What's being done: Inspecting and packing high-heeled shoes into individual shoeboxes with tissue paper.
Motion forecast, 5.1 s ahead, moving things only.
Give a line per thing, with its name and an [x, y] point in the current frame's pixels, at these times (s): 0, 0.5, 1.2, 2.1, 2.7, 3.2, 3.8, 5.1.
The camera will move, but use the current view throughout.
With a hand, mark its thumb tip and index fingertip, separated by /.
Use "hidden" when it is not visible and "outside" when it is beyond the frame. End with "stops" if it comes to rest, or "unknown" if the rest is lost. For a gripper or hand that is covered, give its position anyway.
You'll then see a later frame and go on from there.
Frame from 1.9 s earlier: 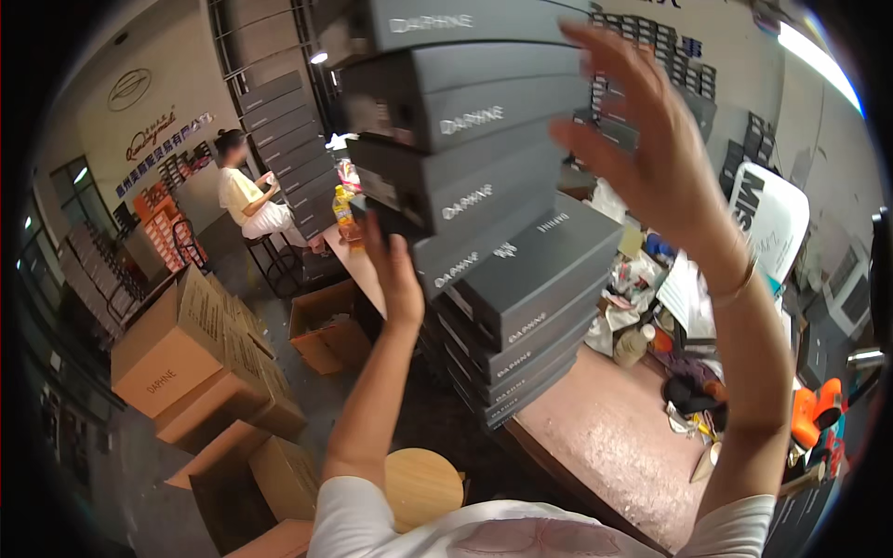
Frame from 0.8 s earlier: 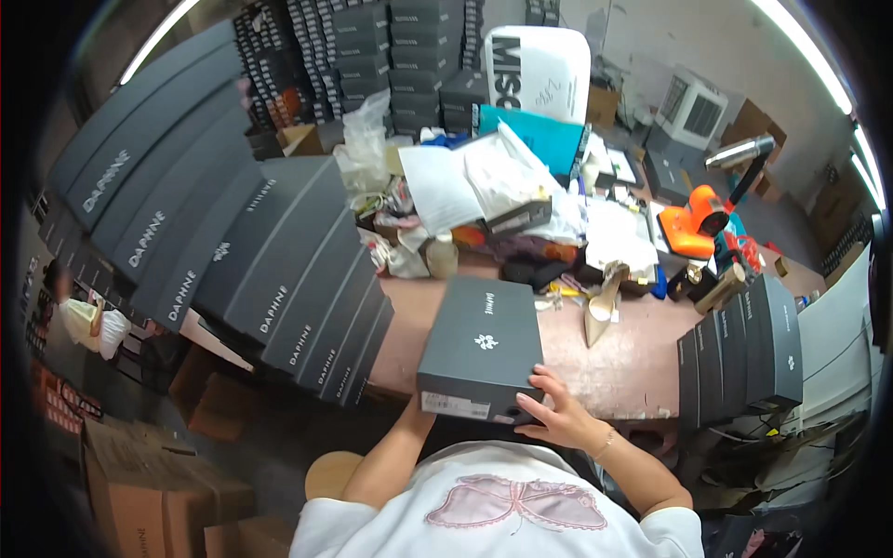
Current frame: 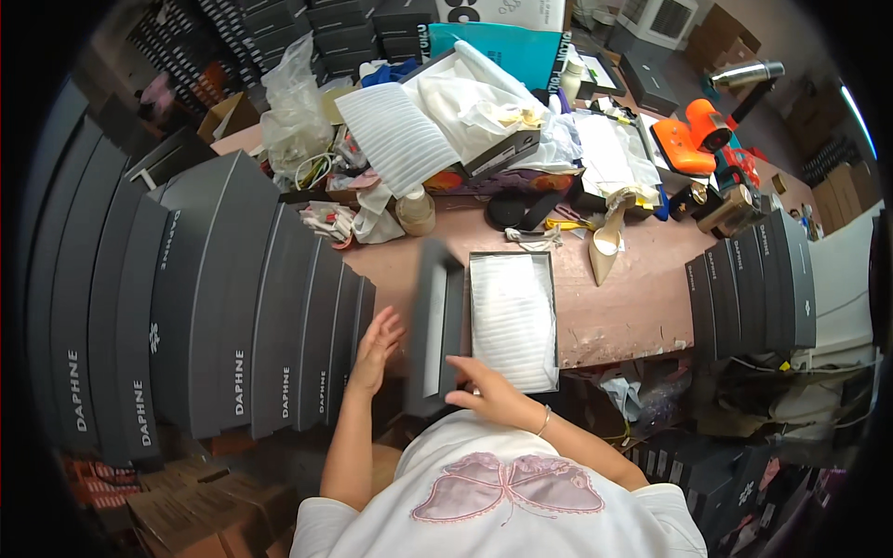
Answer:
dark gray shoebox lid: [435, 328] [414, 328] stops
white ribbed foam sheet: [511, 321] [505, 309] [441, 324] [433, 319] [433, 319] [433, 319] [553, 299] [516, 305]
white and blue desiccant packets: hidden [521, 268] [515, 282] [499, 340] [466, 354] [490, 345] [492, 318] hidden
cream satin high-heeled shoe: hidden hidden [498, 296] [498, 296] [499, 299] [630, 298] [634, 305] [634, 305]
translucent white shoe bag: hidden hidden [501, 294] [501, 294] [501, 299] [628, 298] [632, 306] [632, 306]
left hand: [398, 331]/[388, 309] [535, 422]/[548, 404] [486, 332]/[489, 317] [492, 328]/[497, 325] [462, 345]/[463, 336] [488, 342]/[480, 323] [495, 338]/[482, 318] [478, 306]/[475, 289]
right hand: [468, 380]/[477, 343] [473, 374]/[468, 351] [531, 313]/[521, 284] [514, 336]/[508, 315] [495, 352]/[504, 344] [607, 315]/[619, 300] [604, 326]/[597, 321] [563, 306]/[546, 305]

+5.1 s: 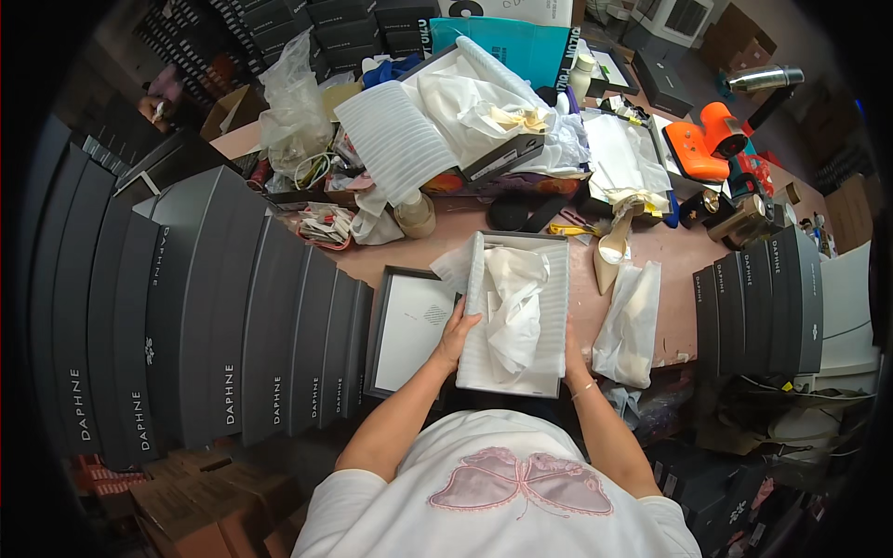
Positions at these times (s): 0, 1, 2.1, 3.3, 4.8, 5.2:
white ribbed foam sheet: [513, 318] [558, 324] stops
cream satin high-heeled shoe: [513, 310] [495, 307] [606, 262] [466, 319] [477, 369] [491, 367]
translucent white shoe bag: [513, 310] [490, 289] [496, 292] [506, 283] stops
white toe insert: hidden hidden [617, 304] [469, 298] [520, 283] [520, 283]
left hand: [476, 314]/[475, 295] [498, 308]/[500, 295] [518, 308]/[516, 313] [430, 296]/[469, 309] [449, 297]/[460, 296] [456, 300]/[464, 293]
right hand: [564, 317]/[547, 314] [541, 348]/[542, 333] [624, 317]/[638, 295] [520, 303]/[520, 284] [435, 346]/[441, 314] [448, 350]/[446, 333]

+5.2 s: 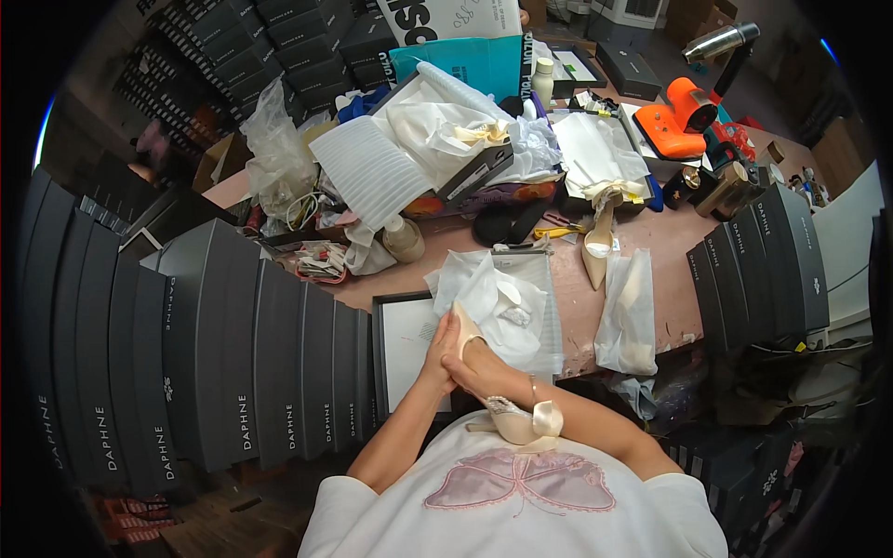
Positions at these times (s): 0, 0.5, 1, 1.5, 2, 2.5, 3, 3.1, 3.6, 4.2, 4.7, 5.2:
cream satin high-heeled shoe: [491, 377] [490, 377] [486, 381] [473, 364] [474, 370] [492, 379] [467, 371] [476, 375] [501, 364] [432, 334] [440, 341] [534, 335]
white toe insert: [508, 290] [508, 290] [508, 290] [505, 281] [466, 351] [463, 349] [459, 347] hidden hidden hidden hidden hidden
crumpled tissue wad: [516, 317] [516, 317] [516, 317] [516, 317] [509, 322] [501, 327] [494, 333] [475, 354] [505, 341] hidden hidden hidden
left hand: [447, 317]/[456, 310] [469, 313]/[473, 305] [460, 317]/[482, 315] [439, 351]/[474, 345] [466, 365]/[482, 364] [467, 365]/[492, 361] [448, 365]/[475, 361] [454, 362]/[481, 357] [485, 354]/[511, 361] [450, 311]/[482, 304] [450, 316]/[480, 311] [455, 322]/[464, 315]
right hand: [444, 365]/[442, 349] [480, 363]/[476, 335] [473, 371]/[470, 362] [518, 301]/[518, 298] [509, 308]/[508, 302] [474, 343]/[467, 316] [498, 345]/[496, 329] [489, 362]/[484, 346] [502, 348]/[518, 291] [530, 359]/[526, 335] [509, 388]/[513, 345] [609, 332]/[577, 331]

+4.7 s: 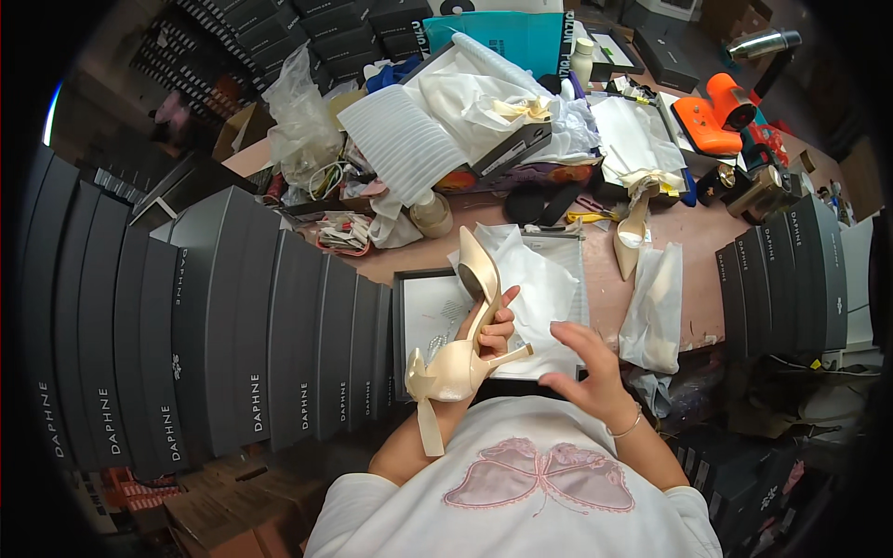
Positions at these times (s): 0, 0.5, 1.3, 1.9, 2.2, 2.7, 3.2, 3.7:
cream satin high-heeled shoe: [472, 324] [586, 318] [644, 275] [556, 315] stops
cream satin high-heeled shoe: [654, 310] [654, 310] [647, 309] [507, 268] [486, 332] [546, 255] [491, 364] [498, 367]
translucent white shoe bag: [653, 310] [653, 310] [648, 309] [477, 313] [458, 345] [407, 286] [417, 293] [417, 293]
white toe insert: hidden hidden hidden hidden hidden [581, 287] [499, 329] [489, 338]
left hand: [482, 296]/[512, 293] [485, 302]/[494, 295] [562, 355]/[543, 305] [458, 322]/[467, 308] [421, 313]/[433, 301] [431, 340]/[427, 319] [477, 315]/[527, 334] [469, 341]/[508, 335]
right hand: [539, 378]/[548, 333] [641, 327]/[609, 322] [635, 317]/[637, 313] [484, 375]/[476, 354] [537, 339]/[538, 307] [583, 308]/[588, 284] [525, 345]/[519, 311] [501, 350]/[498, 330]

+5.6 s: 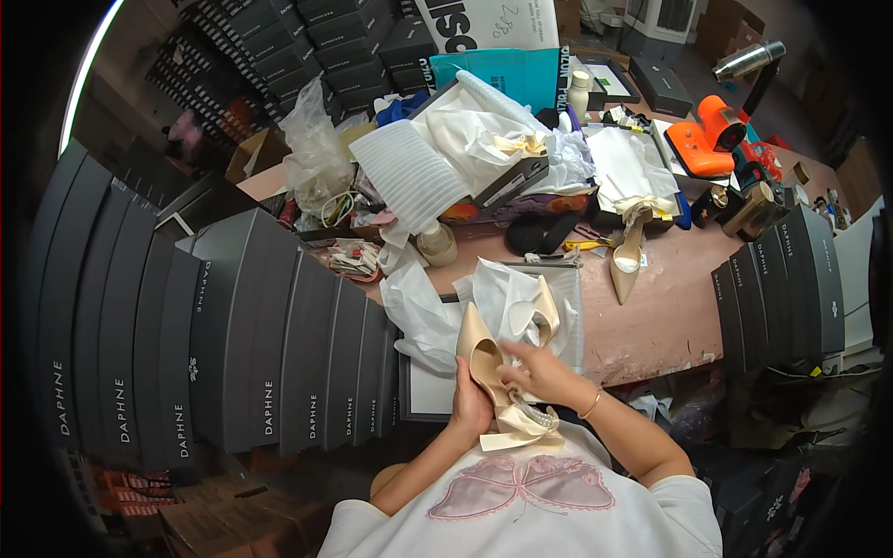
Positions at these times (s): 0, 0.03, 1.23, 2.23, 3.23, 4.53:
cream satin high-heeled shoe: [493, 374] [491, 373] [490, 386] [500, 386] [478, 393] [504, 383]
white toe insert: [520, 317] [520, 317] [520, 317] [488, 376] [471, 373] hidden
crumpled tissue wad: [532, 335] [532, 335] [532, 335] [532, 335] hidden [502, 369]
left hand: [457, 359]/[491, 352] [458, 356]/[492, 349] [458, 325]/[472, 318] [455, 346]/[500, 346] [478, 371]/[493, 370] [484, 358]/[510, 363]
right hand: [504, 373]/[508, 361] [489, 384]/[492, 371] [466, 408]/[472, 380] [513, 386]/[510, 378] [540, 300]/[535, 293] [503, 379]/[508, 361]

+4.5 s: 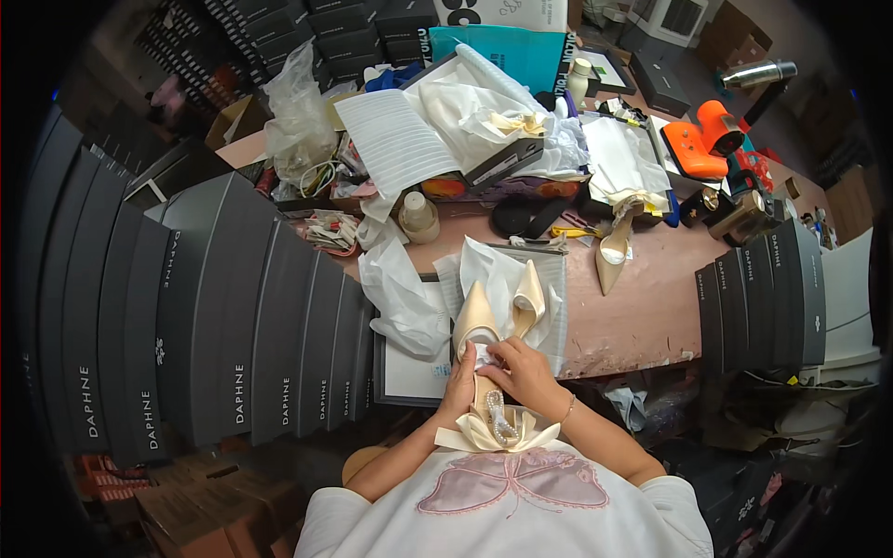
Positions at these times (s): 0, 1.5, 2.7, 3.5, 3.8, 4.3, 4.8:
cream satin high-heeled shoe: [527, 307] [589, 324] [623, 334] [610, 329] [662, 300] stops
cream satin high-heeled shoe: [486, 370] [531, 333] [553, 327] [543, 340] [548, 343] [547, 370] [550, 368]
crumpled tissue wad: [486, 356] [535, 308] hidden hidden hidden hidden hidden
left hand: [467, 343]/[493, 349] [521, 346]/[543, 333] [551, 361]/[557, 360] [550, 385]/[535, 395] [541, 387]/[529, 385] [541, 417]/[538, 409] [543, 412]/[537, 404]
right hand: [486, 366]/[492, 348] [583, 351]/[578, 331] [597, 352]/[574, 348] [591, 313]/[598, 301] [568, 363]/[560, 296] [578, 361]/[557, 330] [580, 387]/[586, 371]

